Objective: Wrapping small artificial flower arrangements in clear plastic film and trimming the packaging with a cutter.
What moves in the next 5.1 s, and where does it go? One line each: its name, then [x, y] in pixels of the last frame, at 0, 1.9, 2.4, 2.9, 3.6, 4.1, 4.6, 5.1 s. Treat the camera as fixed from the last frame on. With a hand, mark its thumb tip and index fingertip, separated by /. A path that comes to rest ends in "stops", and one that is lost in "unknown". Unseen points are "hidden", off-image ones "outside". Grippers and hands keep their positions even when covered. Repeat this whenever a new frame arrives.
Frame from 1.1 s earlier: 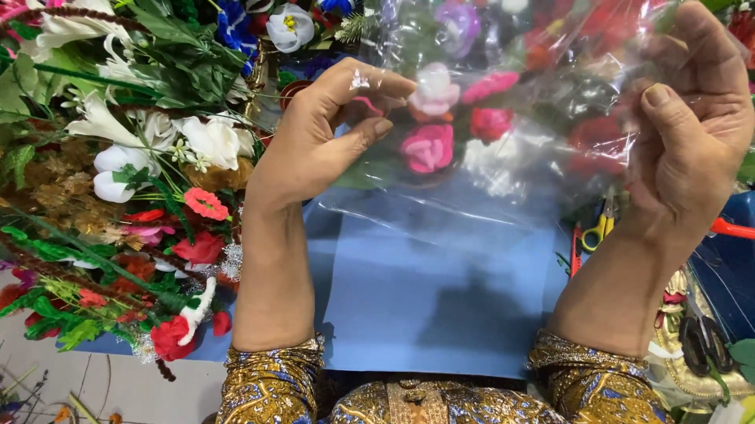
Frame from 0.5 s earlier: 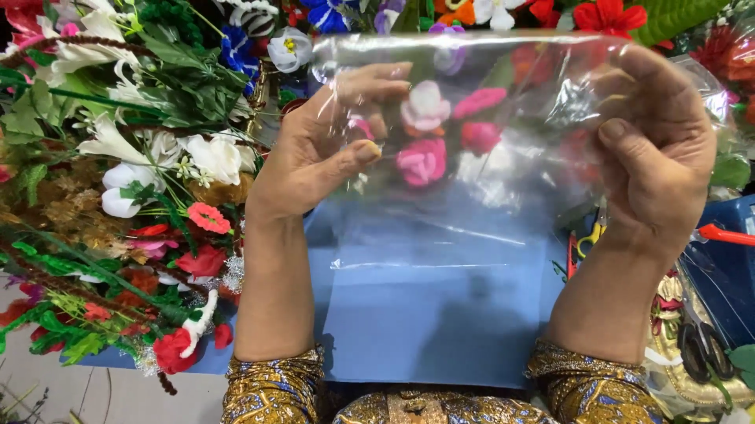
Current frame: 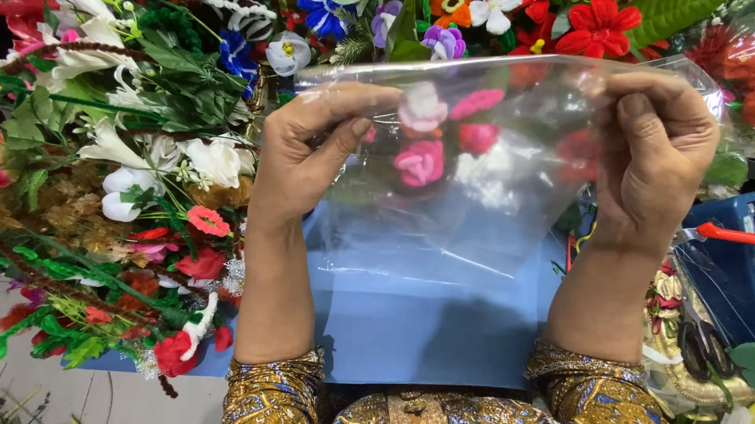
clear plastic film sheet: [466, 159] [525, 153] [522, 133] [519, 117] [505, 101] [499, 97] [469, 128] [507, 204]
left hand: [376, 128]/[387, 97] [336, 196]/[348, 182] [315, 279]/[360, 158] [342, 192]/[329, 75] [307, 118]/[298, 107] [288, 95]/[293, 82] [272, 82]/[262, 77] [399, 197]/[411, 188]

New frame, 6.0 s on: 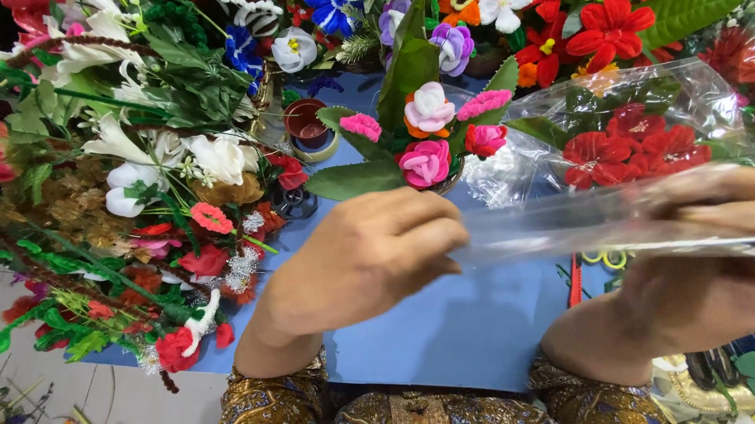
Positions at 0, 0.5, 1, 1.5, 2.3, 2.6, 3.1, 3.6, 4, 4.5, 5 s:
clear plastic film sheet: [578, 224] [521, 199] [510, 211] [487, 202] [441, 114] [419, 84] [417, 81] [442, 109] [443, 122] [442, 113] [442, 102]
left hand: [456, 266]/[459, 237] [353, 202]/[366, 183] [458, 282]/[425, 156] [403, 187]/[421, 165] [251, 86]/[249, 80] [224, 68]/[228, 65] [224, 66]/[227, 63] [259, 62]/outside [296, 136]/[253, 31] [318, 160]/[285, 43] [290, 117]/[301, 65]
right hand: [655, 221]/[677, 213] [732, 153]/[718, 147] [609, 158]/[656, 167] [550, 236]/[591, 169] [677, 110]/[718, 97] [633, 151]/[637, 48] [609, 103]/[611, 89] [617, 77]/[652, 59] [620, 82]/[678, 29] [622, 70]/[614, 63] [569, 112]/[613, 36]

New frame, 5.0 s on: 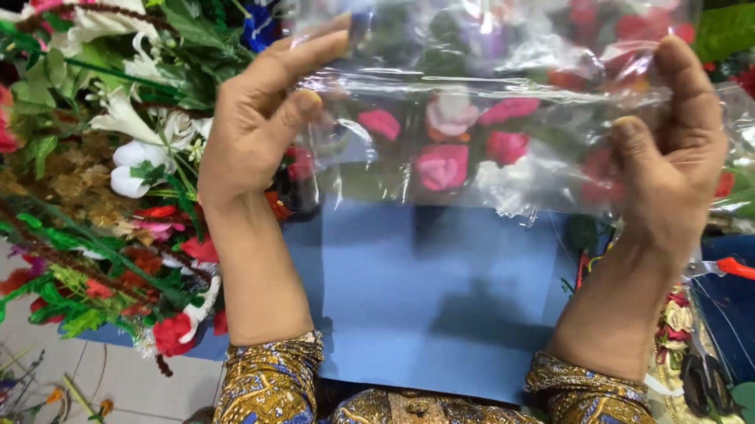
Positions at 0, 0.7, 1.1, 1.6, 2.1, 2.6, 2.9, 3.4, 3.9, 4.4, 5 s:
clear plastic film sheet: [484, 100] [440, 97] [431, 120] [427, 117] [426, 113] [430, 119] [433, 115] [409, 114] [384, 110] [387, 112] [400, 109]
red box cutter: [580, 271] [580, 271] [580, 271] [580, 271] [580, 271] [580, 271] [580, 271] [580, 271] [580, 271] [612, 278] [626, 274]
left hand: [323, 101]/[338, 45] [316, 103]/outside [297, 94]/[293, 8] [292, 98]/[306, 30] [299, 98]/[295, 28] [301, 90]/[304, 25] [308, 74]/[308, 17] [275, 80]/[263, 22] [237, 79]/[238, 34] [235, 73]/[240, 32] [254, 70]/[231, 7]
right hand: [612, 123]/[672, 46] [581, 131]/[617, 54] [572, 142]/[611, 69] [558, 167]/[583, 99] [567, 174]/[585, 109] [561, 194]/[578, 137] [563, 241]/[602, 187] [593, 285]/[592, 269] [605, 299]/[611, 291] [595, 299]/[608, 287] [622, 300]/[619, 274]

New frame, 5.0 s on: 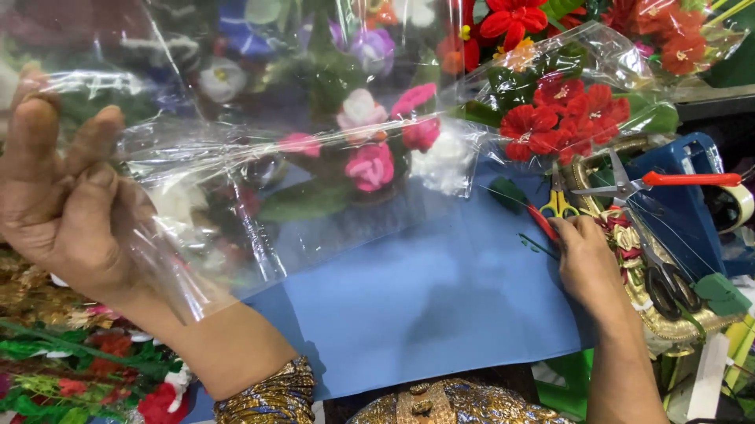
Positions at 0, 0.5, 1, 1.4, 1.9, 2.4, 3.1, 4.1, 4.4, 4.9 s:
clear plastic film sheet: [265, 147] [263, 128] [242, 116] [228, 113] [213, 104] [190, 90] [199, 90] [212, 89] [235, 91] [256, 95]
red box cutter: [543, 224] [558, 239] [566, 261] [548, 262] [448, 211] [452, 141] [456, 109] [465, 102] [466, 100] [484, 96]
left hand: [101, 158]/[31, 117] [100, 147]/[18, 107] [84, 151]/outside [70, 148]/outside [53, 152]/outside [33, 168]/outside [21, 171]/outside [42, 159]/outside [60, 156]/outside [78, 147]/outside
right hand: [561, 244]/[552, 222] [594, 257]/[580, 230] [600, 281]/[582, 247] [588, 253]/[568, 240] [505, 201]/[480, 204] [494, 152]/[472, 140] [484, 154]/[478, 111] [478, 135]/[476, 98] [474, 134]/[475, 95] [484, 126]/[478, 64]

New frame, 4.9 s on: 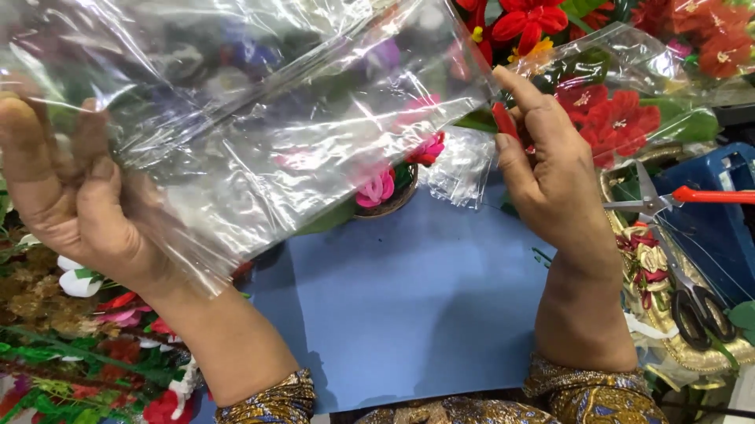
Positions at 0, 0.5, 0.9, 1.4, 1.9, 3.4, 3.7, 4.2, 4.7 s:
clear plastic film sheet: [271, 106] [270, 100] [256, 114] [272, 109] [261, 111] [285, 130] [285, 131] [288, 138] [265, 142]
red box cutter: [504, 120] [494, 117] [497, 118] [502, 111] [480, 121] [478, 210] [474, 227] [443, 260] [419, 273]
left hand: [100, 158]/[6, 127] [134, 143]/[42, 104] [110, 163]/[10, 135] [148, 153]/[37, 88] [150, 160]/[94, 98] [172, 139]/[126, 95] [171, 142]/[123, 95] [158, 146]/[149, 113] [157, 160]/[104, 102]
right hand: [504, 139]/[500, 75] [494, 139]/[495, 80] [498, 137]/[488, 83] [508, 132]/[496, 75] [488, 142]/[471, 96] [472, 196]/[459, 161] [466, 214]/[454, 171] [439, 243]/[433, 202] [414, 253]/[406, 211]

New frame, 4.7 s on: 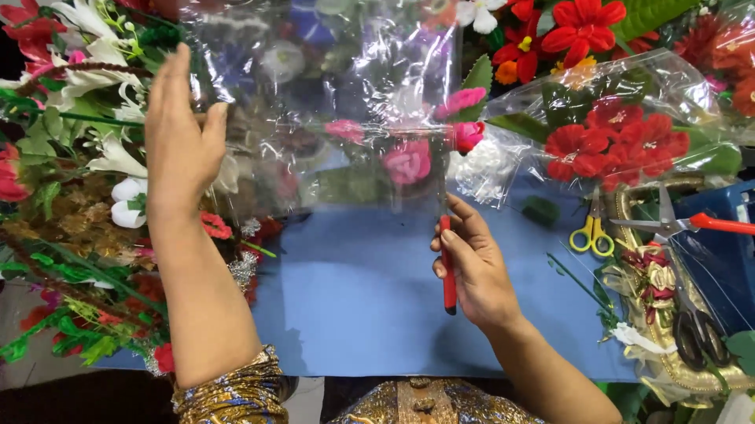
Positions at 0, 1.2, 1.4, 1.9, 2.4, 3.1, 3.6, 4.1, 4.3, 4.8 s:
clear plastic film sheet: [324, 106] [300, 149] [300, 149] [383, 192] [405, 239] [297, 327] [357, 333] [379, 301] [380, 293] [357, 327]
red box cutter: [447, 253] [474, 209] [499, 204] [568, 186] [572, 221] [448, 316] [476, 299] [501, 268] [499, 264] [487, 282]
left hand: [217, 111]/[182, 47] [412, 303]/[429, 283] [414, 190]/[436, 164] [402, 96]/[402, 96] [323, 166]/[332, 157] [274, 221]/[282, 224] [339, 254]/[338, 252] [374, 220]/[375, 221] [377, 214]/[377, 214] [328, 245]/[333, 247]
right hand: [445, 234]/[442, 194] [484, 227]/[462, 190] [511, 226]/[482, 184] [581, 217]/[548, 168] [591, 244]/[544, 204] [461, 324]/[431, 305] [491, 314]/[461, 290] [513, 285]/[490, 261] [510, 281]/[488, 258] [506, 292]/[473, 273]

